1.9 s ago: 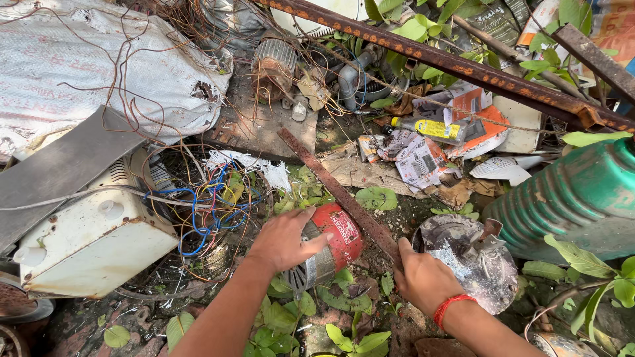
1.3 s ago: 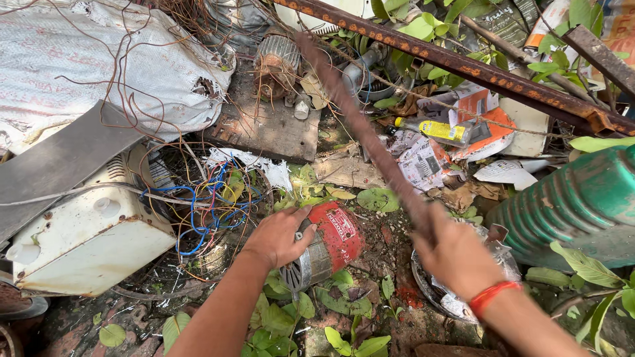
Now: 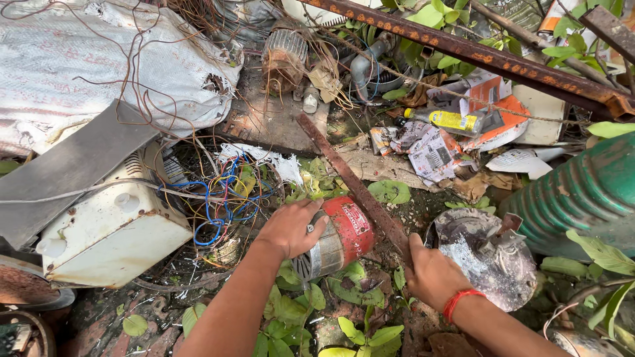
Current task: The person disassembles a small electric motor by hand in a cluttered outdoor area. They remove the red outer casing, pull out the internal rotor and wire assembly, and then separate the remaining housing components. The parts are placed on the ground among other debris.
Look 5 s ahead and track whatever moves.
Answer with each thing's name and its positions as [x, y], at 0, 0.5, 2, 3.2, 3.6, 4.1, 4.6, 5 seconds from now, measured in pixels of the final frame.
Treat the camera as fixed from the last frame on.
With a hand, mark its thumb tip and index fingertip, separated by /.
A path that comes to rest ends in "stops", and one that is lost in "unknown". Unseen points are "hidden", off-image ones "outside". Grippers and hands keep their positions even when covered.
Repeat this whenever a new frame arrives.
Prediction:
rusty metal bar: [361, 192] [364, 151] [359, 188] [372, 193] [389, 204] [400, 198] [383, 195] [378, 194]
red motor casing: [350, 227] [357, 228] [354, 224] [368, 229] [368, 229] [368, 229] [362, 234] [360, 231]
grey metal motor body: [320, 251] [325, 251] [325, 247] [315, 254] [308, 260] [307, 260] [306, 266] [308, 262]
grey capacitor with wires: hidden hidden hidden [347, 237] [345, 244] stops
left hand: [324, 220]/[317, 200] [326, 219]/[318, 194] [328, 219]/[320, 191] [304, 247]/[304, 209] [295, 257]/[299, 217] [302, 265]/[304, 217] [325, 260]/[297, 215] [326, 251]/[291, 210]
right hand: [410, 269]/[415, 249] [426, 241]/[434, 225] [411, 273]/[416, 247] [428, 265]/[428, 252] [430, 276]/[445, 249] [434, 260]/[457, 253] [379, 229]/[403, 205] [355, 234]/[388, 207]

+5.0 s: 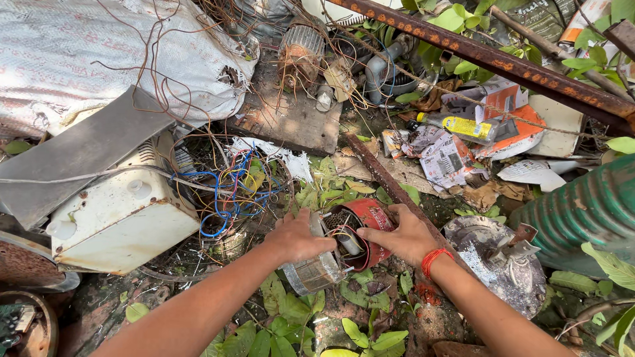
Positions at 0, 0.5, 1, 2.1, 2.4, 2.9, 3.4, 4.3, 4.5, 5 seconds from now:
red motor casing: [369, 230] [387, 232] [417, 235] [441, 175] [466, 163] [476, 191] stops
grey metal motor body: [316, 258] [294, 259] [302, 256] [296, 262] [299, 265] [314, 263] [311, 259] [317, 257] [315, 258] [344, 259]
small wasp nest: hidden [339, 242] [344, 243] [331, 245] [333, 251] [352, 248] [412, 221] hidden hidden hidden
grey capacitor with wires: [349, 243] [335, 261] [337, 263] [328, 278] [329, 283] [342, 282] [343, 274] [354, 262] [360, 261] [394, 241]
left hand: [334, 248]/[300, 207] [297, 266]/[299, 215] [299, 266]/[296, 215] [289, 281]/[289, 219] [287, 284]/[292, 223] [307, 281]/[307, 219] [310, 276]/[303, 217] [322, 269]/[310, 215] [325, 269]/[310, 215] [359, 276]/[342, 217]
right hand: [364, 233]/[396, 208] [399, 231]/[423, 210] [462, 238]/[451, 220] [448, 216]/[465, 161] [393, 221]/[405, 179] [355, 268]/[368, 248] [418, 238]/[434, 220] [339, 278]/[345, 261] [345, 281]/[354, 258] [382, 256]/[390, 234]

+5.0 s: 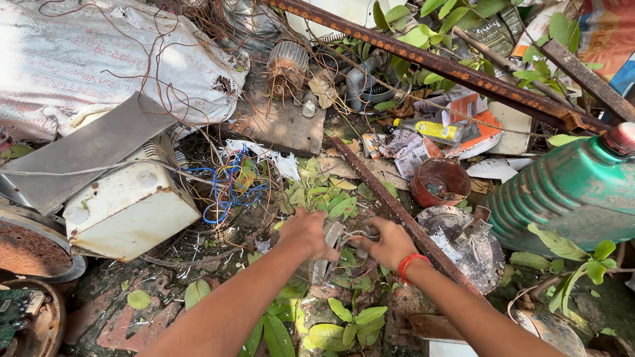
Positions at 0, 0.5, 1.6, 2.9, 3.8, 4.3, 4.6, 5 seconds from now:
grey metal motor body: [323, 250] [341, 221] [346, 211] [341, 229] stops
grey capacitor with wires: [368, 233] [397, 183] [374, 204] [391, 211] [426, 216] [424, 191] hidden hidden
left hand: [337, 264]/[321, 213] [339, 216]/[322, 194] [342, 201]/[326, 194] [331, 217]/[329, 199] stops
right hand: [357, 245]/[365, 227] [395, 191]/[402, 174] [379, 196]/[381, 189] [371, 226]/[391, 189] [432, 212]/[439, 211] [407, 222]/[402, 219] [380, 234]/[368, 226] [354, 263]/[359, 246]

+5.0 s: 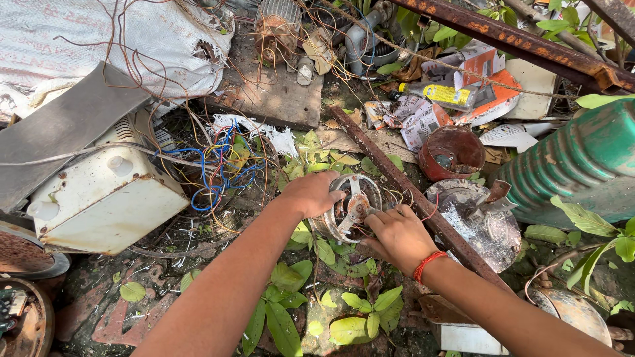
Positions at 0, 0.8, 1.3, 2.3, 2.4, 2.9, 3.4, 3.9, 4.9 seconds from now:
right hand: [365, 243]/[370, 224] [368, 239]/[371, 233] [365, 233]/[366, 233] [365, 240]/[370, 236] [366, 239]/[372, 236] [370, 229]/[374, 222] [338, 236]/[352, 232] [386, 202]/[386, 192] [430, 226]/[437, 217]

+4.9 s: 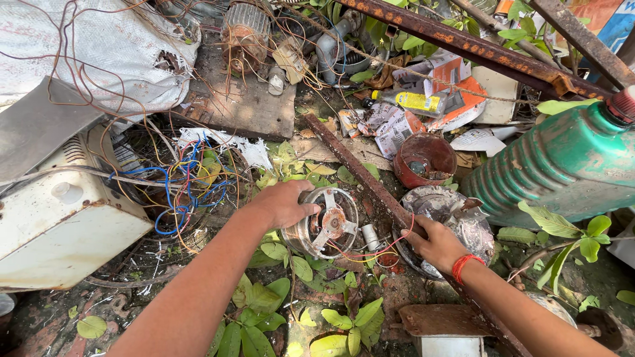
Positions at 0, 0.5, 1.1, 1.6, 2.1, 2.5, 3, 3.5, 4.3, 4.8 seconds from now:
grey metal motor body: [326, 222] [327, 222] [322, 222] [319, 220] [323, 216] [326, 216] [323, 220] [324, 224] [373, 265] [382, 274]
left hand: [317, 213]/[311, 191] [319, 212]/[313, 188] [317, 213]/[312, 191] [317, 210]/[311, 187] [317, 204]/[316, 186] [318, 207]/[318, 186] [318, 211]/[314, 189] [315, 216]/[313, 191] [362, 274]/[355, 221] [375, 251]/[366, 246]
right hand: [405, 235]/[412, 225] [370, 209]/[374, 194] [313, 229]/[348, 226] [316, 224]/[348, 227] [325, 215]/[350, 222] [324, 214]/[347, 228] [326, 219]/[353, 233] [368, 201]/[370, 196] [370, 217]/[371, 212] [378, 227]/[380, 224]

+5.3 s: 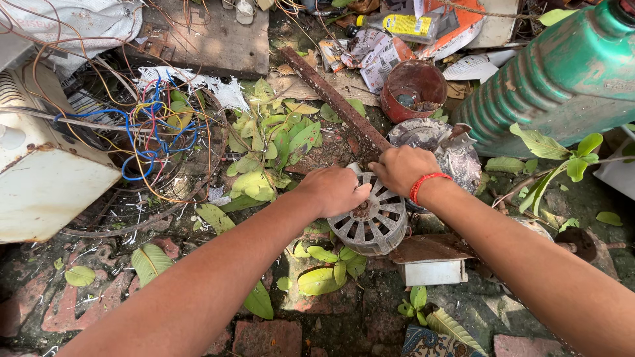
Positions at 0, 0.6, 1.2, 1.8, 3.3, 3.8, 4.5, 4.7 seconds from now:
grey metal motor body: [369, 216] [327, 144] [303, 151] [315, 156] [328, 167] [330, 164] [302, 141] [303, 139]
left hand: [370, 189]/[345, 195] [318, 148]/[303, 159] [276, 193]/[268, 190] [294, 198]/[282, 196] [329, 228]/[313, 221] [330, 231]/[328, 219] [273, 163]/[275, 157] [276, 173]/[276, 157]
right hand: [372, 167]/[390, 173] [358, 133]/[365, 138] [355, 154]/[361, 160] [348, 148]/[351, 135] [337, 197]/[344, 126] [341, 202]/[351, 133] [317, 169]/[342, 114] [307, 160]/[322, 97]

